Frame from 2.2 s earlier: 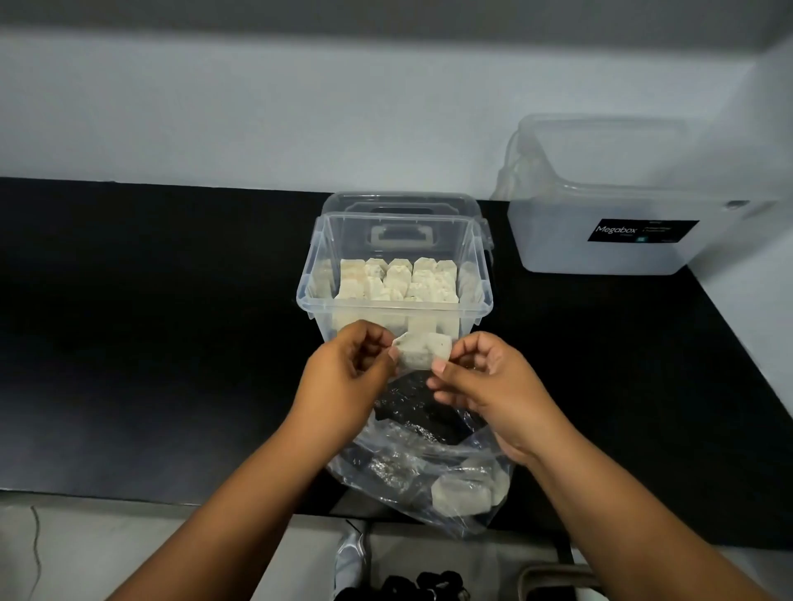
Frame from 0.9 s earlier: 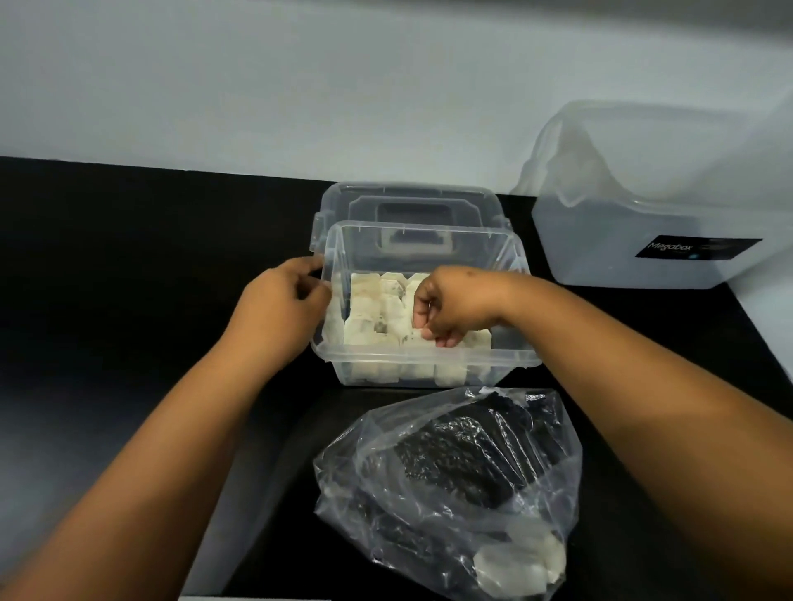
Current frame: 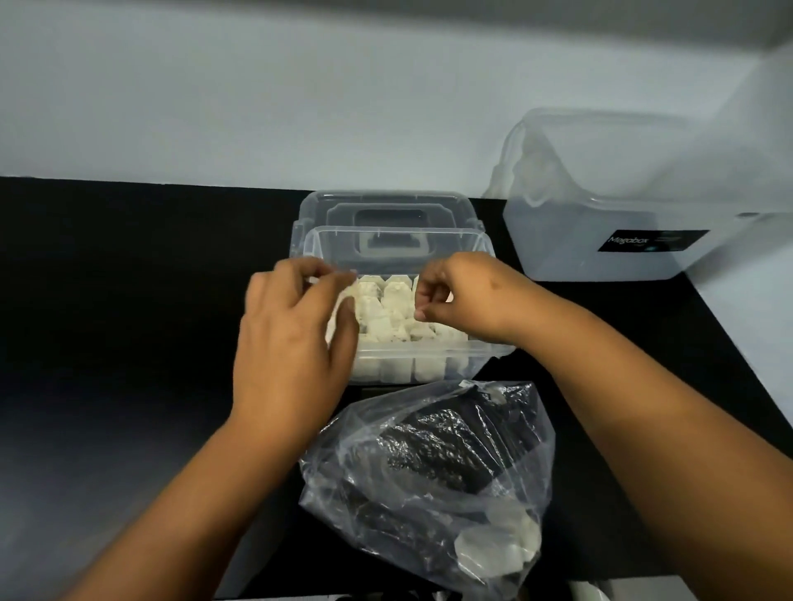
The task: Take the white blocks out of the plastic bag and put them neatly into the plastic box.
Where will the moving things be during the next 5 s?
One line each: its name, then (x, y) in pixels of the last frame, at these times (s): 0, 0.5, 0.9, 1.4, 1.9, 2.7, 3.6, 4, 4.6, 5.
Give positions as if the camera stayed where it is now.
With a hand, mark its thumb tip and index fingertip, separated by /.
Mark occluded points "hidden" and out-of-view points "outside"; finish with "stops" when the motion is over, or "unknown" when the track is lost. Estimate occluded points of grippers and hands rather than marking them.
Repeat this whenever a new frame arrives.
white tea bag block: (517, 523) (517, 523) (517, 523) (509, 516) (502, 509) (474, 412) (379, 320) hidden hidden hidden
clear plastic bag: (431, 481) (425, 468) (424, 469) (433, 460) (437, 458) (461, 484) stops
left hand: (346, 301)/(343, 274) (505, 493)/(482, 450) (528, 577)/(474, 485) (500, 566)/(471, 527) (505, 559)/(473, 529) (465, 425)/(461, 413) (290, 303)/(279, 281) (294, 312)/(294, 297) (304, 306)/(292, 285) (434, 383)/(421, 352)
right hand: (415, 314)/(420, 311) (509, 453)/(507, 450) (506, 460)/(496, 459) (506, 492)/(504, 487) (507, 499)/(503, 494) (494, 419)/(487, 379) (390, 307)/(389, 306) (373, 334)/(367, 340) (377, 311)/(377, 304) (476, 417)/(469, 411)

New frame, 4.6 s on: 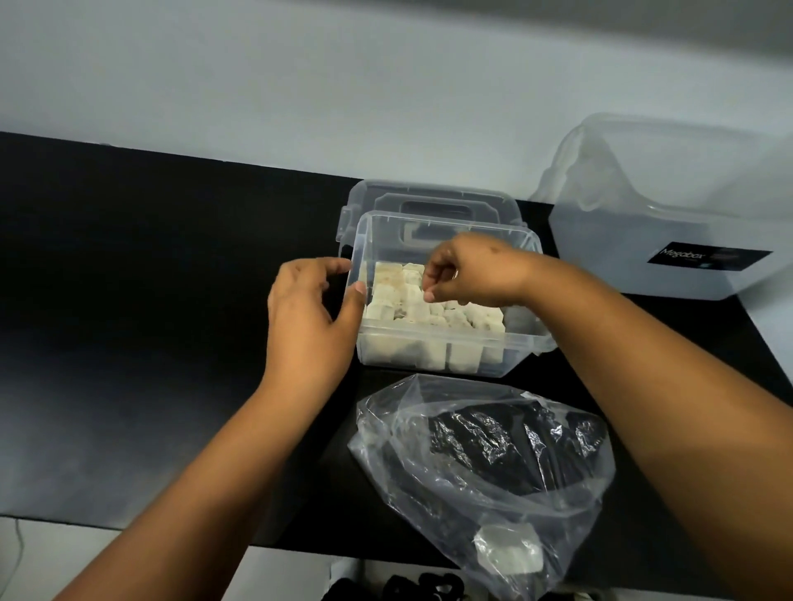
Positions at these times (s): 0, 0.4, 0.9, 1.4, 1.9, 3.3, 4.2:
white tea bag block: (509, 549) (509, 549) (509, 549) (509, 549) (511, 479) (474, 265) hidden
clear plastic bag: (483, 473) (483, 473) (469, 465) (484, 470) (484, 471) (493, 465) (493, 465)
left hand: (360, 281)/(350, 261) (482, 365)/(470, 335) outside/(493, 485) (498, 573)/(488, 538) (510, 584)/(493, 512) (454, 259)/(456, 262) (364, 254)/(362, 240)
right hand: (424, 296)/(424, 290) (518, 404)/(511, 399) (529, 480)/(520, 487) (514, 519)/(500, 520) (519, 469)/(521, 470) (481, 251)/(483, 245) (503, 319)/(496, 330)

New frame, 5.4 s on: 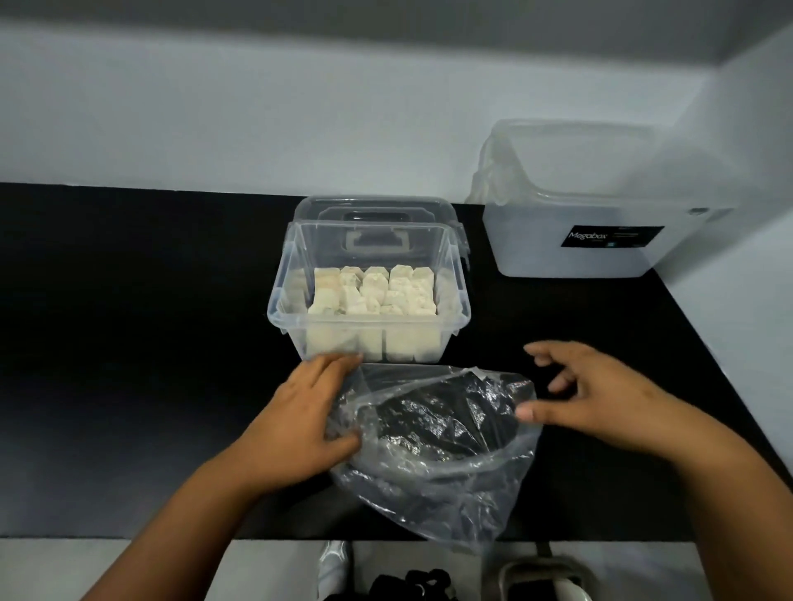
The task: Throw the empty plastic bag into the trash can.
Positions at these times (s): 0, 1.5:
clear plastic bag: (434, 444) (621, 550)
left hand: (362, 430)/(365, 356) (629, 544)/(637, 518)
right hand: (517, 416)/(514, 345) outside

